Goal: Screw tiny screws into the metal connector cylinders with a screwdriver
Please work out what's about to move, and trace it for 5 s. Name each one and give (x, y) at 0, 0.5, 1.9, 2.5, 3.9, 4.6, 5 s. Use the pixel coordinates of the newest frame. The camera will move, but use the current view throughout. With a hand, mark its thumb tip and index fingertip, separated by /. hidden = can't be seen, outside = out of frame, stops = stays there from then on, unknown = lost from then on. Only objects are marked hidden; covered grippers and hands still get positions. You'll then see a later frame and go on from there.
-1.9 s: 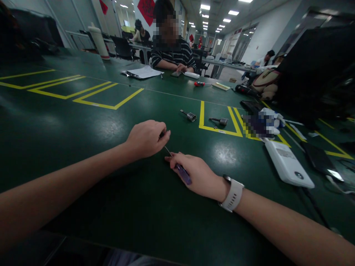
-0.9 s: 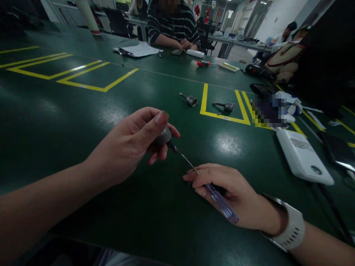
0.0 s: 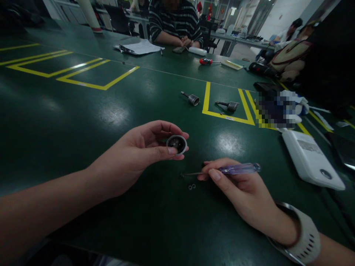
screwdriver with clear purple handle: (229, 170) (228, 174) (234, 166) (236, 164) (233, 167) (236, 164) (233, 185)
metal connector cylinder: (176, 145) (176, 145) (187, 161) (187, 162) (184, 156) (185, 160) (182, 153)
tiny metal nut: (183, 175) (183, 174) hidden hidden (188, 168) (190, 171) (190, 172)
left hand: (182, 150)/(185, 137) (183, 152)/(185, 137) (192, 168)/(196, 154) (191, 170)/(196, 157) (188, 161)/(193, 149) (191, 167)/(196, 154) (188, 159)/(191, 144)
right hand: (208, 171)/(203, 173) (209, 175)/(203, 174) (213, 165)/(208, 169) (213, 163)/(209, 166) (211, 166)/(206, 170) (214, 162)/(209, 166) (211, 181)/(203, 183)

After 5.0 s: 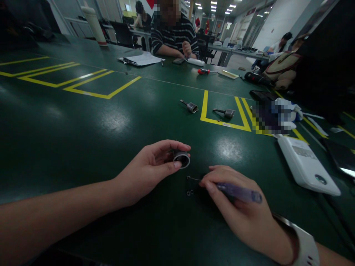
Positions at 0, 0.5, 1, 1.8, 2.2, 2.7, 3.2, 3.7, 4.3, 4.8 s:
screwdriver with clear purple handle: (229, 189) (227, 214) (232, 224) (225, 232) (237, 219) (240, 214) (227, 228) (219, 231) (222, 225) (232, 214)
metal connector cylinder: (181, 159) (181, 157) (183, 164) (182, 166) (181, 164) (181, 165) (182, 164) stops
left hand: (186, 164)/(189, 150) (186, 164)/(188, 147) (188, 172)/(193, 157) (188, 170)/(193, 160) (187, 168)/(192, 157) (188, 167)/(192, 156) (188, 170)/(192, 156) (191, 173)/(194, 156) (191, 169)/(194, 154) (190, 166)/(192, 151)
right hand: (208, 186)/(201, 187) (207, 203)/(193, 195) (205, 202)/(196, 197) (203, 205)/(194, 203) (212, 199)/(199, 199) (214, 196)/(200, 192) (206, 203)/(195, 196) (205, 206)/(192, 195) (208, 205)/(193, 194) (210, 198)/(195, 189)

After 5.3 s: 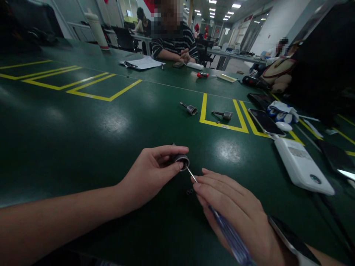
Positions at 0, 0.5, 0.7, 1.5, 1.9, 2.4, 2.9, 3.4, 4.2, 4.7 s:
screwdriver with clear purple handle: (222, 222) (237, 204) (233, 199) (236, 205) (221, 216) (236, 168) (229, 177) (248, 230) (230, 234) (227, 173)
metal connector cylinder: (181, 161) (182, 162) (182, 162) (182, 160) (181, 164) (179, 154) (177, 140) (183, 152) (183, 165) (179, 141)
tiny metal nut: (191, 191) (191, 191) (191, 191) (191, 191) (191, 191) (191, 191) (192, 191) (196, 166) hidden hidden
left hand: (188, 165)/(191, 150) (186, 164)/(191, 151) (186, 163)/(192, 151) (187, 163)/(190, 150) (187, 166)/(191, 156) (186, 162)/(186, 144) (179, 139)/(180, 132) (186, 154)/(187, 142) (190, 167)/(193, 155) (183, 151)/(181, 133)
right hand: (205, 201)/(192, 190) (209, 193)/(197, 183) (208, 191)/(196, 183) (210, 193)/(196, 182) (203, 202)/(189, 188) (219, 171)/(213, 177) (210, 181)/(207, 191) (218, 203)/(206, 200) (203, 204)/(194, 199) (210, 175)/(207, 182)

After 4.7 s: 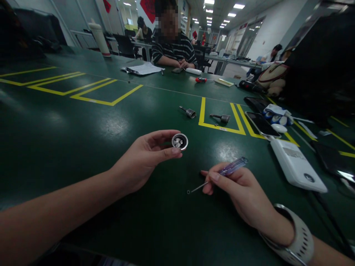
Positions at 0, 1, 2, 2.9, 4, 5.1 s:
screwdriver with clear purple handle: (224, 171) (239, 224) (224, 228) (221, 231) (190, 124) (179, 132)
metal connector cylinder: (179, 142) (189, 163) (186, 168) (185, 167) (160, 116) (162, 125)
tiny metal nut: (189, 192) (190, 161) hidden hidden hidden hidden
left hand: (183, 152)/(181, 135) (190, 164)/(194, 152) (188, 166)/(197, 160) (188, 165)/(195, 155) (169, 120)/(161, 115) (166, 125)/(164, 128)
right hand: (208, 173)/(206, 180) (211, 198)/(201, 194) (201, 201)/(192, 196) (202, 203)/(191, 195) (186, 113)/(179, 121) (170, 130)/(167, 131)

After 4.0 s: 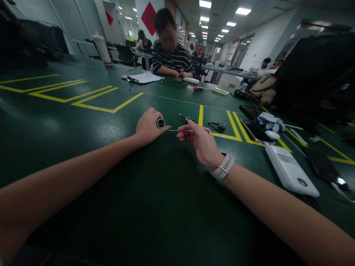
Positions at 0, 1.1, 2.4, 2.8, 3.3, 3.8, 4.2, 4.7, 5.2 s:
screwdriver with clear purple handle: (191, 132) (181, 140) (183, 139) (179, 134) (180, 135) (181, 136) (185, 138) stops
metal connector cylinder: (161, 123) (163, 132) (164, 136) stops
left hand: (169, 127)/(162, 122) (167, 133)/(165, 135) (165, 136)/(165, 138) stops
right hand: (187, 122)/(181, 129) (172, 138)/(169, 139) (173, 137)/(171, 139) (178, 132)/(176, 134) (179, 132)/(177, 135) (181, 133)/(180, 135) (179, 136)/(177, 138) (175, 134)/(174, 136) (174, 135)/(171, 138)

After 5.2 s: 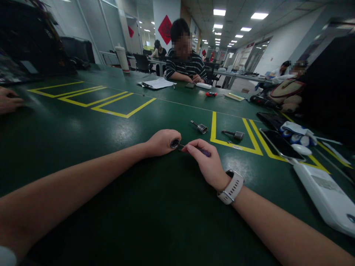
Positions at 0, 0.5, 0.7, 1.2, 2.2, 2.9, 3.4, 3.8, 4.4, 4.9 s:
screwdriver with clear purple handle: (200, 151) (199, 149) (196, 147) (195, 146) (194, 147) (196, 145) (205, 147) (203, 148) (193, 155) (184, 144)
metal connector cylinder: (174, 143) (174, 142) (173, 144) (173, 141) (174, 143) (174, 145) (175, 142) (173, 143) (170, 132) (164, 125)
left hand: (177, 145)/(177, 146) (177, 143)/(177, 144) (176, 144)/(176, 146) (177, 143)/(177, 144) (177, 145)/(177, 146) (176, 144)/(176, 147) (176, 144)/(176, 145) (181, 146)/(177, 147) (175, 134)/(172, 135) (174, 125)/(166, 126)
right hand: (188, 146)/(185, 149) (187, 145)/(184, 147) (190, 144)/(187, 147) (192, 143)/(189, 146) (192, 142)/(189, 146) (199, 140)/(198, 144) (193, 141)/(195, 149) (191, 142)/(191, 148) (184, 174)/(181, 156) (176, 151)/(176, 147)

